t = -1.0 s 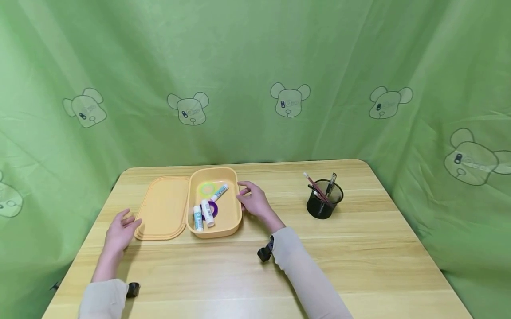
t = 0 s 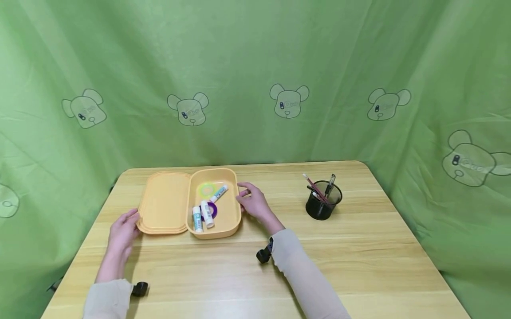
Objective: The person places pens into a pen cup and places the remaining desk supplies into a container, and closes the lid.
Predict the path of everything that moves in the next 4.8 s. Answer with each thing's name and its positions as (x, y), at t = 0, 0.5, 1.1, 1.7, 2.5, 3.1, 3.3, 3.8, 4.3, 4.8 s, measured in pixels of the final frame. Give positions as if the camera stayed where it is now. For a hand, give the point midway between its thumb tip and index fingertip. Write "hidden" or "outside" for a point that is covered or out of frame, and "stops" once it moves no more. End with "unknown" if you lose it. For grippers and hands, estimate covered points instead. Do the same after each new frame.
orange container lid: (165, 201) (165, 201) (163, 198) (157, 194) (159, 195) (160, 195) (162, 194) (169, 189) (181, 185) (192, 182)
left hand: (153, 210) (153, 209) (151, 205) (144, 203) (143, 202) (145, 200) (148, 196) (164, 187) (185, 186) (206, 191)

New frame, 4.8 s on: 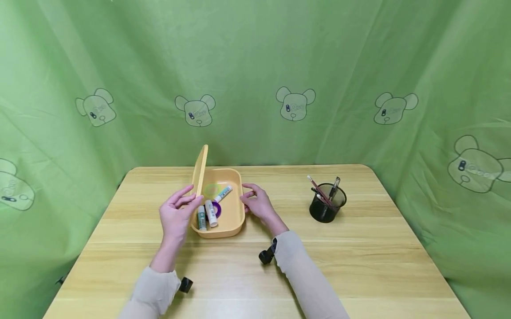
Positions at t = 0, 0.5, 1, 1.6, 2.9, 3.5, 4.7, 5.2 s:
orange container lid: (198, 181) (204, 186) (205, 191) (206, 195) (208, 196) (207, 196) (217, 197) (217, 197)
left hand: (211, 191) (229, 198) (235, 202) (240, 209) (195, 186) (193, 192) (205, 201) (205, 200)
right hand: (254, 191) (254, 190) (254, 191) (255, 190) (253, 187) (243, 194) (252, 191) (252, 191)

